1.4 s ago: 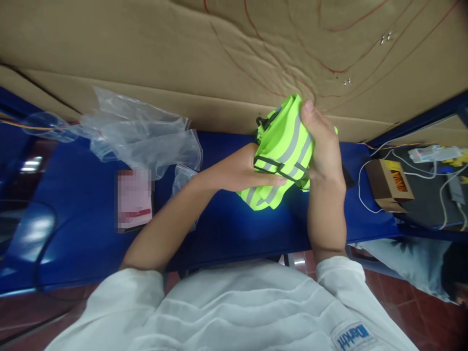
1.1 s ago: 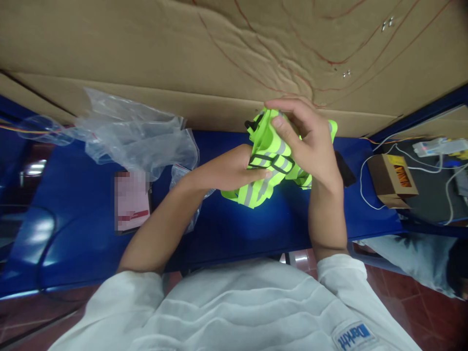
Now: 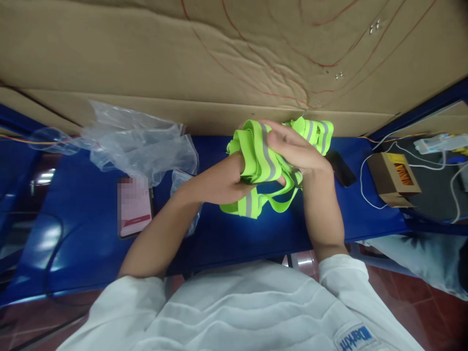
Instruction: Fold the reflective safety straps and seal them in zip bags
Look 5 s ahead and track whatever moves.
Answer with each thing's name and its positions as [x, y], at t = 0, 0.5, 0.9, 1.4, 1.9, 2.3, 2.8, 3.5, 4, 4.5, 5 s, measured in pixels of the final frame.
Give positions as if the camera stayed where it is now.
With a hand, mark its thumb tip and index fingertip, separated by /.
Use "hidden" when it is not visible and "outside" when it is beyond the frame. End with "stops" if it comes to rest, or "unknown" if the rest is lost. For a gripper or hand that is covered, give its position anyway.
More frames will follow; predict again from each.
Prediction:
neon yellow reflective strap with black buckles: [258, 159] [266, 158] [268, 145] [262, 122] [272, 134] [273, 150] [277, 166] [267, 158] [284, 152] [285, 153] [287, 156]
left hand: [270, 186]/[277, 186] [259, 189]/[263, 199] unknown
right hand: [263, 125]/[243, 135] [265, 123]/[251, 134] [275, 123]/[264, 112] [271, 110]/[276, 81] [292, 105]/[286, 92] [266, 149]/[267, 129] [275, 144]/[268, 120] [254, 147]/[257, 120] [291, 119]/[271, 120] [290, 119]/[290, 116] [291, 126]/[290, 118]

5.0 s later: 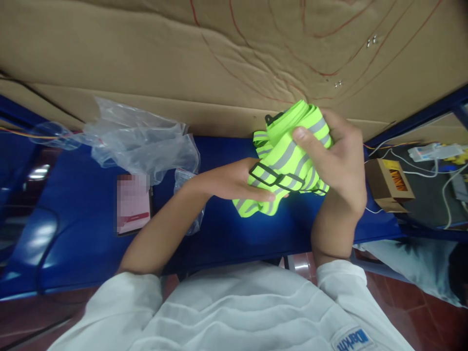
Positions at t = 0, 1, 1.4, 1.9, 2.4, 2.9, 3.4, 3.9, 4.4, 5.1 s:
neon yellow reflective strap with black buckles: [288, 158] [316, 130] [329, 125] [331, 129] [271, 159] [283, 155] [259, 165] [258, 158] [258, 161] [266, 155]
left hand: [280, 202]/[281, 197] [264, 146]/[260, 145] [284, 169]/[261, 177] [268, 168]/[252, 167] [269, 200]/[272, 181] [280, 194]/[280, 179] [266, 193]/[266, 185] [262, 187]/[268, 173] [273, 188]/[255, 182] [268, 188]/[262, 180]
right hand: [292, 130]/[291, 122] [341, 99]/[331, 108] [362, 95]/[344, 103] [360, 101]/[344, 112] [268, 144]/[276, 119] [284, 130]/[296, 110] [264, 124]/[250, 133] [264, 123]/[249, 128] [244, 189]/[240, 133] [264, 147]/[269, 127]

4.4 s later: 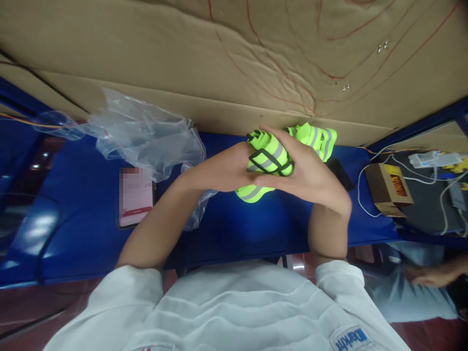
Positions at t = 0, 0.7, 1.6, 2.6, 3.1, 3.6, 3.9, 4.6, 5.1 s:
neon yellow reflective strap with black buckles: [268, 160] [275, 154] [284, 137] [299, 113] [251, 147] [268, 141] stops
left hand: [281, 187]/[262, 180] [276, 187]/[269, 178] [273, 154]/[256, 157] [287, 155]/[280, 112] [194, 94]/[258, 120] [240, 120]/[249, 132] [237, 104]/[258, 132] [285, 135]/[279, 127] [282, 135]/[272, 119]
right hand: [253, 187]/[251, 131] [276, 146]/[280, 127] [298, 118]/[284, 122] [285, 135]/[320, 93] [228, 171]/[253, 132] [244, 153]/[293, 106] [253, 154]/[265, 118] [281, 138]/[278, 113] [277, 128]/[281, 108]

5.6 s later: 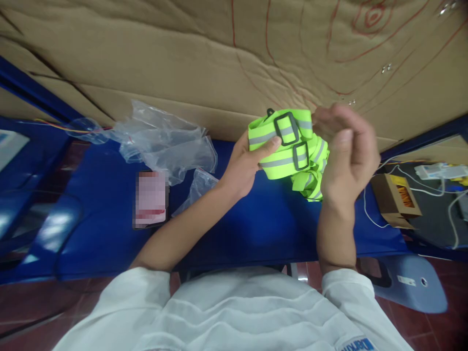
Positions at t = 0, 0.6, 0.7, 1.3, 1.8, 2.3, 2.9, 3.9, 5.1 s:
neon yellow reflective strap with black buckles: [281, 143] [293, 163] [301, 167] [254, 208] [250, 211] [243, 222] [241, 227] [268, 212] [263, 196]
small clear zip bag: [200, 190] [200, 190] [200, 190] [200, 190] [200, 190] [200, 190] [200, 190] [200, 190] [235, 212]
left hand: [286, 138]/[278, 128] [300, 162]/[297, 141] [309, 172]/[305, 142] [259, 207]/[251, 192] [254, 211]/[244, 200] [247, 224]/[238, 207] [243, 229]/[236, 214] [229, 213]/[215, 189] [227, 224]/[233, 194]
right hand: [339, 132]/[328, 111] [312, 149]/[292, 148] [324, 162]/[300, 154] [257, 209]/[250, 203] [267, 195]/[247, 196] [253, 210]/[240, 208] [248, 230]/[246, 204] [267, 218]/[272, 202] [263, 203]/[266, 188]

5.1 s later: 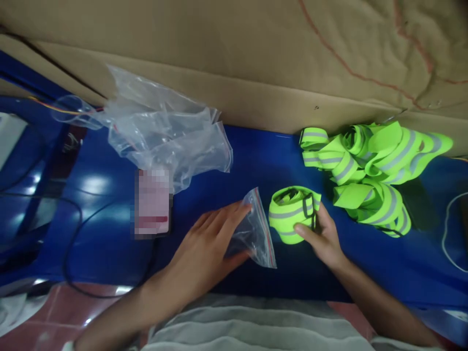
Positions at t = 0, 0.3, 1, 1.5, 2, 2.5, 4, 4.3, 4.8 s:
neon yellow reflective strap with black buckles: [292, 214] [287, 225] [281, 234] [285, 283] [277, 303] [288, 280] [285, 246] [282, 254] [279, 254]
small clear zip bag: [254, 231] [245, 224] [245, 237] [251, 239] [252, 255] [254, 239] [241, 240] [240, 244] [238, 240]
left hand: [243, 246]/[252, 212] [237, 235]/[258, 205] [270, 288]/[268, 199] [263, 285]/[282, 223] [256, 315]/[284, 246] [257, 288]/[269, 220] [263, 269]/[271, 209] [254, 278]/[271, 220] [262, 276]/[270, 223]
right hand: [293, 226]/[297, 202] [290, 235]/[289, 208] [284, 246]/[281, 211] [293, 296]/[275, 254] [288, 310]/[256, 281] [291, 293]/[271, 253] [283, 255]/[281, 224] [277, 258]/[277, 239] [273, 250]/[274, 228]

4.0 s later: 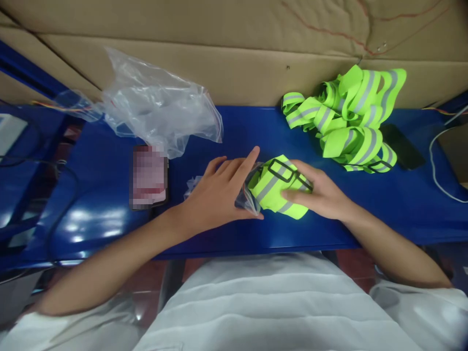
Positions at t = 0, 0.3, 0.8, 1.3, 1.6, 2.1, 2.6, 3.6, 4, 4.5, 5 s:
neon yellow reflective strap with black buckles: [281, 186] [280, 199] [277, 200] [277, 203] [278, 211] [283, 202] [267, 197] [251, 234] [243, 236] [260, 200] [259, 215]
small clear zip bag: [238, 195] [238, 204] [236, 203] [235, 205] [239, 208] [256, 204] [236, 219] [239, 240] [236, 242] [255, 200] [258, 202]
left hand: [264, 223]/[260, 149] [256, 236]/[264, 167] [265, 232]/[264, 178] [267, 226]/[263, 174] [270, 239]/[270, 183] [282, 226]/[277, 179] [275, 223]/[273, 180] [272, 190]/[291, 188] [269, 182]/[285, 179] [275, 202]/[268, 168] [268, 197]/[272, 166]
right hand: [279, 192]/[274, 169] [274, 200]/[273, 189] [270, 194]/[268, 179] [271, 189]/[271, 182] [268, 197]/[269, 189] [268, 174]/[277, 180] [290, 222]/[265, 179] [260, 235]/[264, 211] [254, 248]/[250, 217] [271, 190]/[265, 174] [274, 196]/[277, 164]

